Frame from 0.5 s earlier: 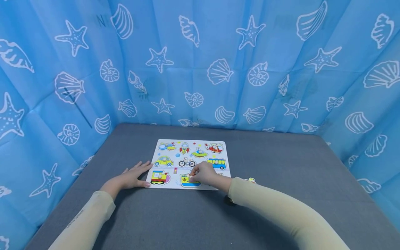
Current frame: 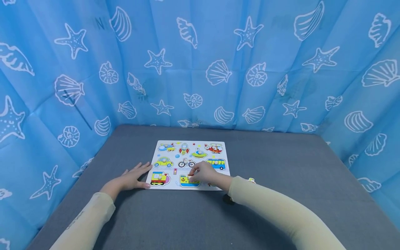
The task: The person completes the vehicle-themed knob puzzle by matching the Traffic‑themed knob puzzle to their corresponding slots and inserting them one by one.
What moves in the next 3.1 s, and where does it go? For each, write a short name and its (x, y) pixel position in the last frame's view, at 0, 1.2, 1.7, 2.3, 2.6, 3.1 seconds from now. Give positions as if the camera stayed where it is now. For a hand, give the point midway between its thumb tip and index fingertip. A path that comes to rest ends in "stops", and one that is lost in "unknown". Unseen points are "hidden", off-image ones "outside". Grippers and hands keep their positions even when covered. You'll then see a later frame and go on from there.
right hand: (193, 179) (248, 180) (252, 184) stops

